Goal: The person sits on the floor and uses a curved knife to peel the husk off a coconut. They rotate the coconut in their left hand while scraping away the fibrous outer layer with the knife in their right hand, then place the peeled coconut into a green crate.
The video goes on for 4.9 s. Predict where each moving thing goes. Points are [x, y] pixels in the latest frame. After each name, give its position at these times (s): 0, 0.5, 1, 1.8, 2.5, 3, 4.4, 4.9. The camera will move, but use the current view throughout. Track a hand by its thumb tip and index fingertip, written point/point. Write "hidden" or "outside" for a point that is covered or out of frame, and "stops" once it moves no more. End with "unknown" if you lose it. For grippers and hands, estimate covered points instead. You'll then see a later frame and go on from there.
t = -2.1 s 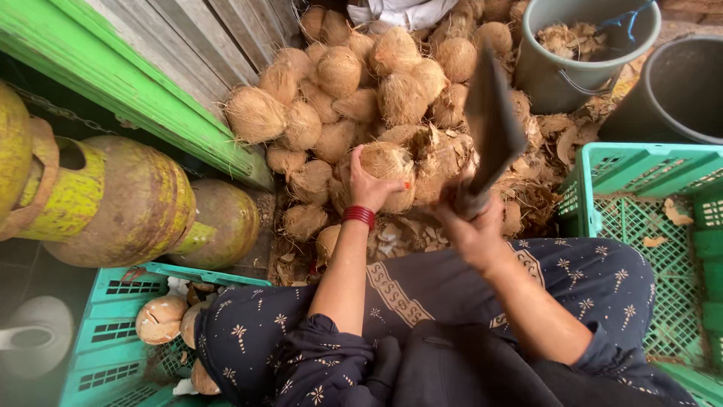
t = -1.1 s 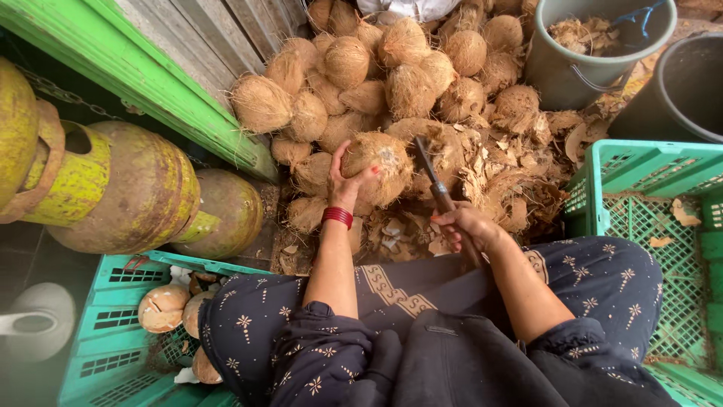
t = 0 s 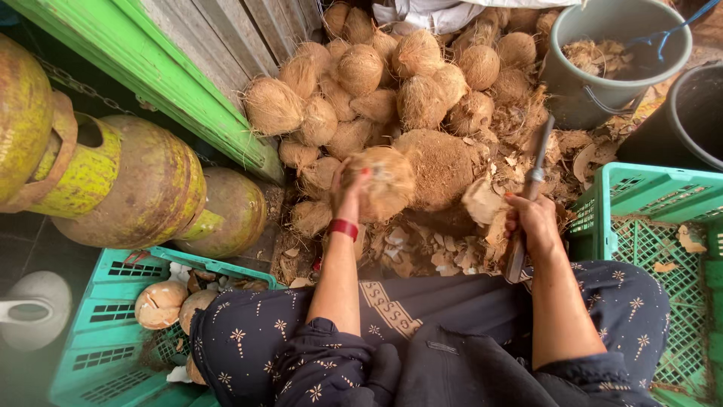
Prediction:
brown fibrous coconut: [378, 183] [396, 174] [396, 172] [402, 168] [404, 168] [398, 167] stops
curved knife with wooden handle: [533, 181] [456, 188] [462, 182] [439, 194] [437, 197] [432, 197] [444, 202] [437, 195]
left hand: [370, 173]/[347, 160] [411, 204]/[374, 148] [409, 203]/[379, 145] [413, 201]/[387, 143] [423, 195]/[387, 142] [420, 196]/[388, 144] [410, 201]/[381, 139] [414, 187]/[375, 134]
right hand: [506, 198]/[506, 196] [447, 243]/[453, 235] [450, 236]/[453, 230] [432, 236]/[432, 231] [434, 238]/[439, 233] [437, 235]/[439, 231] [431, 242]/[434, 230] [430, 224]/[436, 224]

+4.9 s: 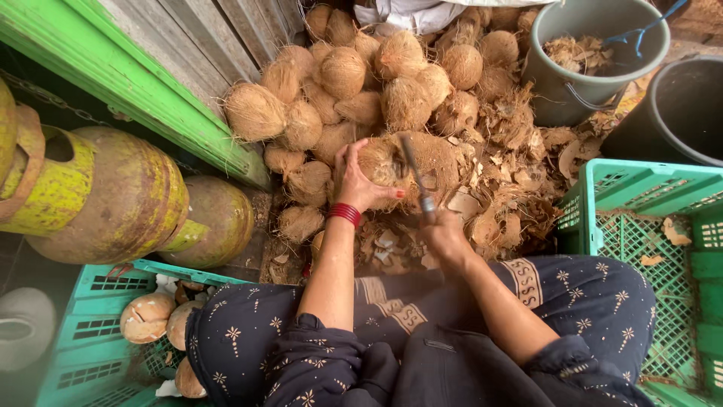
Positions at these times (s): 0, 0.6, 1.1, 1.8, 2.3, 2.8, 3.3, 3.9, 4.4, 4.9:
brown fibrous coconut: [381, 171] [389, 168] [380, 170] [378, 179] [376, 179] [368, 182] [370, 182] stops
curved knife with wooden handle: [424, 197] [434, 192] [424, 203] [447, 187] [458, 179] [428, 200] [428, 195] [421, 210] [441, 185] [449, 180]
left hand: [401, 189]/[360, 137] [401, 195]/[380, 133] [407, 183]/[366, 142] [397, 190]/[357, 151] [392, 192]/[352, 152] [379, 192]/[345, 154] [384, 199]/[350, 156] [376, 197]/[346, 158] [397, 198]/[357, 154] [389, 198]/[353, 154]
right hand: [418, 226]/[424, 226] [425, 230]/[424, 227] [411, 234]/[417, 232] [432, 230]/[444, 235] [432, 221]/[439, 223] [420, 237]/[424, 233] [416, 232]/[424, 231] [415, 236]/[418, 234] [431, 224]/[439, 225] [428, 221]/[434, 222]

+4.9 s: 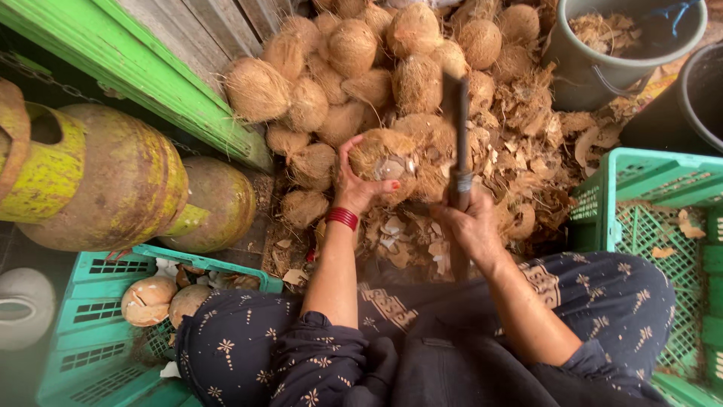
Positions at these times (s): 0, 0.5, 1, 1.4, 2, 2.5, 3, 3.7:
brown fibrous coconut: [382, 165] [383, 161] [389, 161] [382, 163] [384, 163] [371, 158] [387, 158] [371, 155]
curved knife with wooden handle: [462, 167] [440, 185] [481, 162] [466, 161] [457, 174] [418, 179] [469, 165] [428, 193]
left hand: [397, 185]/[360, 137] [386, 181]/[354, 137] [410, 184]/[370, 134] [398, 186]/[358, 140] [403, 189]/[361, 140] [387, 186]/[339, 141] [407, 190]/[378, 126] [387, 190]/[351, 133]
right hand: [438, 210]/[445, 212] [426, 225]/[433, 222] [437, 205]/[443, 211] [444, 207]/[454, 210] [433, 213]/[439, 212] [417, 217]/[417, 206] [439, 212]/[450, 217] [426, 234]/[435, 229]

